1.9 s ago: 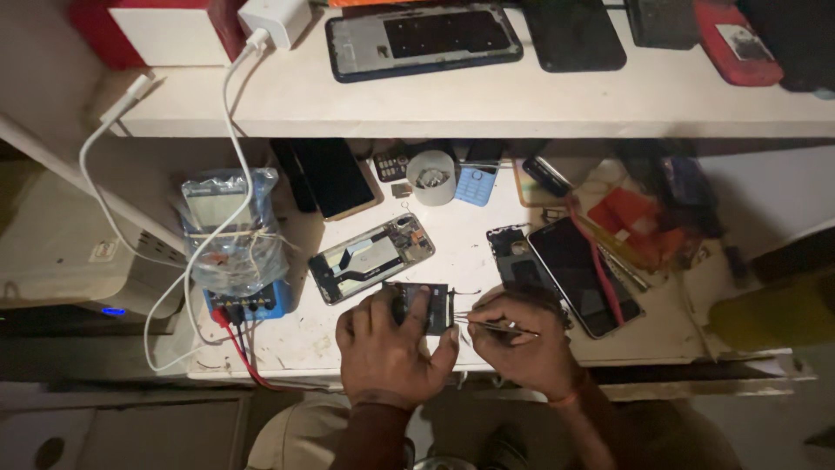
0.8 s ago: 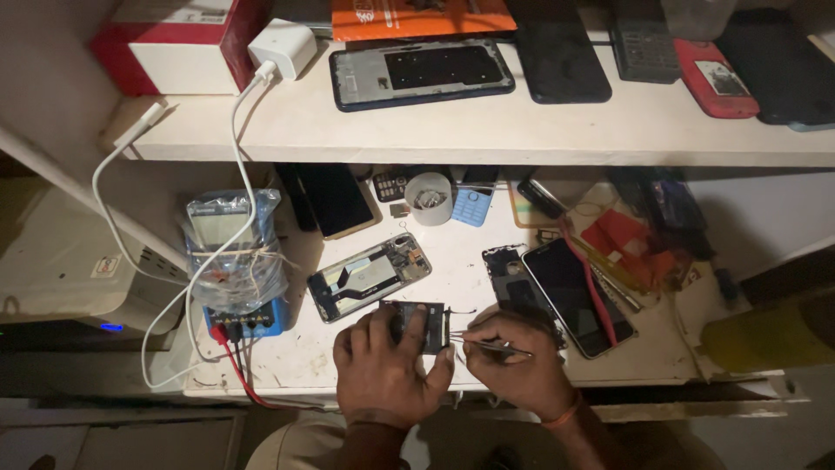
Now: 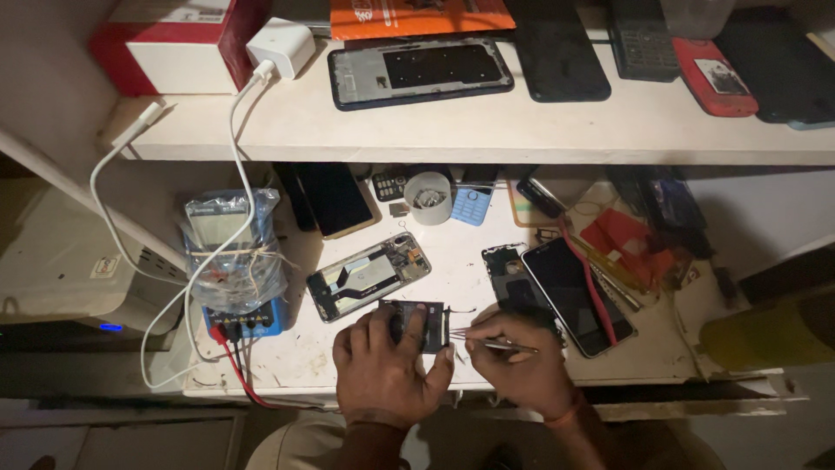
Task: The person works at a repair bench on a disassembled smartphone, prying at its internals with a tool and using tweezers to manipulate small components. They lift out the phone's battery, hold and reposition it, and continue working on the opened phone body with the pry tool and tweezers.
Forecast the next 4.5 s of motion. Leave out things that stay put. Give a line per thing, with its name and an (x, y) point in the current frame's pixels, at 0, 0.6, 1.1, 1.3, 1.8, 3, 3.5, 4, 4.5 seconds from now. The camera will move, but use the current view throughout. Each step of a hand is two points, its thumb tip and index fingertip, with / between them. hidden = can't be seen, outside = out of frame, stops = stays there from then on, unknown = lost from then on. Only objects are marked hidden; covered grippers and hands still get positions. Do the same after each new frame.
metal tweezers: (494, 342) (491, 346) (494, 343) (491, 344) (492, 344) hidden hidden (466, 259) (466, 259)
pink toothbrush: (590, 283) (590, 283) (590, 283) (590, 283) (590, 283) (590, 283) (590, 283) (577, 288) (568, 292)
right hand: (470, 348)/(469, 340) (471, 353)/(467, 342) (473, 348)/(470, 339) (471, 349)/(467, 336) (473, 352)/(470, 339) (734, 371)/(776, 343) (566, 382)/(600, 307) (556, 280)/(570, 259) (585, 316)/(583, 309)

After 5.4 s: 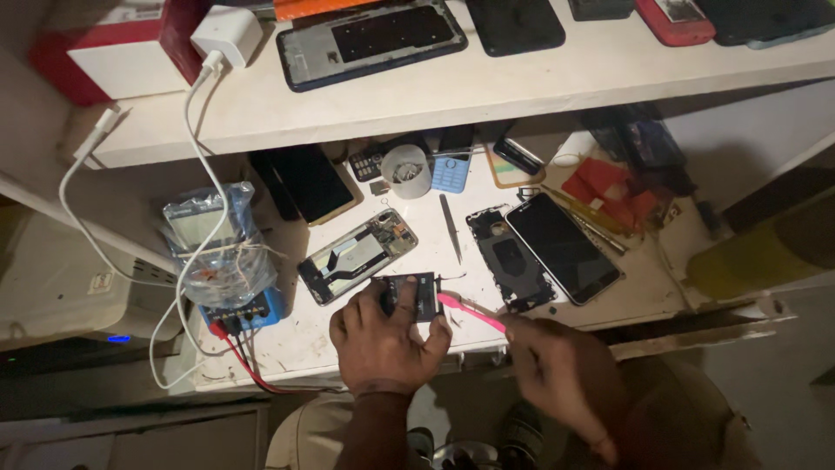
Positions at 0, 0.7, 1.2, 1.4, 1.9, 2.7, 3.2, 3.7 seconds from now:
pink toothbrush: (492, 321) (490, 320) (495, 315) (490, 319) (492, 311) (511, 263) stops
right hand: (523, 349)/(510, 329) (519, 345)/(503, 320) (516, 338)/(502, 309) (515, 345)/(503, 323) (518, 335)/(503, 308) (534, 308)/(523, 256) (461, 303)/(451, 277) (450, 299)/(441, 273)

